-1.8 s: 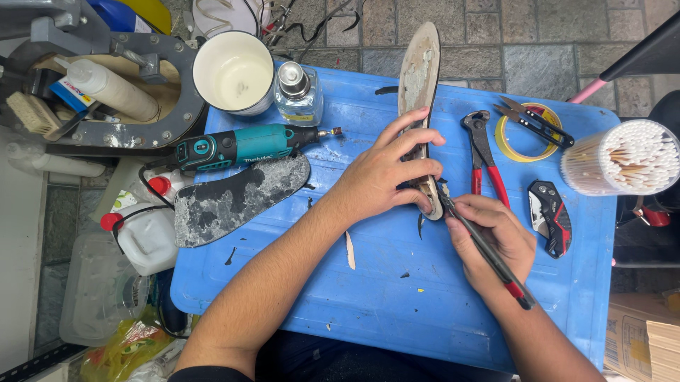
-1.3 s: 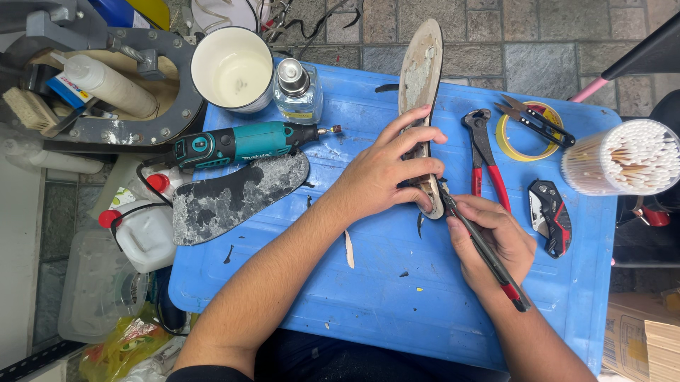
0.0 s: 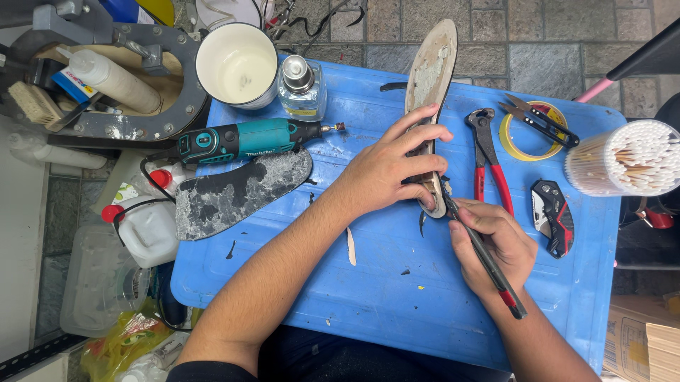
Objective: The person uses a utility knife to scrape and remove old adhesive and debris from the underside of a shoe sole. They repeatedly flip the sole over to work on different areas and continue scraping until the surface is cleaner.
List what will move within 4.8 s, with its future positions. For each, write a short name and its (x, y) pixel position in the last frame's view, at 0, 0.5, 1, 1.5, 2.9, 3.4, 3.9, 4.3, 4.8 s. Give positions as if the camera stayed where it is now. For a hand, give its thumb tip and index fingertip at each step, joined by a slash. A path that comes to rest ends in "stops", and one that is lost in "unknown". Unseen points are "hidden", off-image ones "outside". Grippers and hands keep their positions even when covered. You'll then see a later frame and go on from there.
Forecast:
long black and red utility knife: (483, 256) (479, 259) (484, 264) (495, 246) (489, 257) (502, 263) (496, 242) (494, 247) (494, 259)
right hand: (451, 220)/(463, 219) (451, 224)/(464, 226) (452, 227)/(465, 231) (459, 212)/(468, 207) (456, 221)/(464, 226) (466, 224)/(476, 228) (456, 209)/(463, 207) (457, 212)/(465, 215) (458, 222)/(469, 229)

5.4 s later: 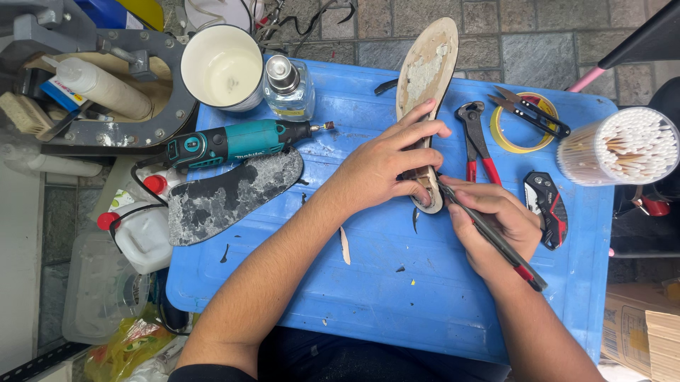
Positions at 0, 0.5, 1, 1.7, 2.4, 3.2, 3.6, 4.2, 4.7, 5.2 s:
long black and red utility knife: (491, 236) (495, 235) (493, 246) (500, 246) (500, 228) (499, 240) (500, 250) (507, 261) (517, 233) (511, 234)
left hand: (426, 200)/(434, 168) (426, 199)/(434, 166) (425, 200)/(434, 166) (426, 202)/(434, 167) (425, 202)/(433, 167) (427, 199)/(434, 165) (430, 200)/(434, 165) (426, 193)/(432, 158) (444, 197)/(449, 155) (448, 181)/(450, 155)
right hand: (452, 206)/(458, 199) (453, 204)/(459, 202) (453, 211)/(460, 216) (457, 211)/(466, 214) (453, 198)/(459, 192) (455, 206)/(463, 211) (455, 213)/(463, 216) (468, 225)/(481, 224) (485, 203)/(493, 195) (476, 205)/(487, 196)

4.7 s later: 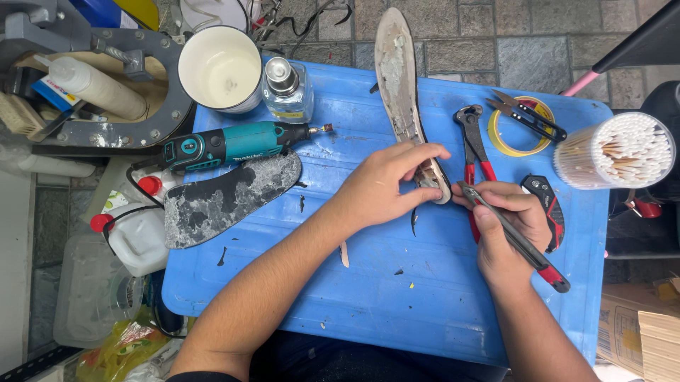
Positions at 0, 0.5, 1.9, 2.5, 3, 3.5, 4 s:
beige shoe sole: (404, 108) (406, 106) (418, 104) (421, 103) stops
long black and red utility knife: (513, 236) (508, 236) (502, 227) (506, 236) (508, 237) (499, 230) (495, 244)
left hand: (441, 199)/(446, 156) (445, 183)/(447, 157) (448, 189)/(447, 163) (449, 187)/(448, 164) (448, 188)/(447, 164) stops
right hand: (481, 205)/(490, 197) (472, 207)/(483, 198) (459, 199)/(467, 188) (463, 201)/(467, 199) (466, 202)/(473, 200) (457, 197)/(466, 193) (463, 207)/(470, 210)

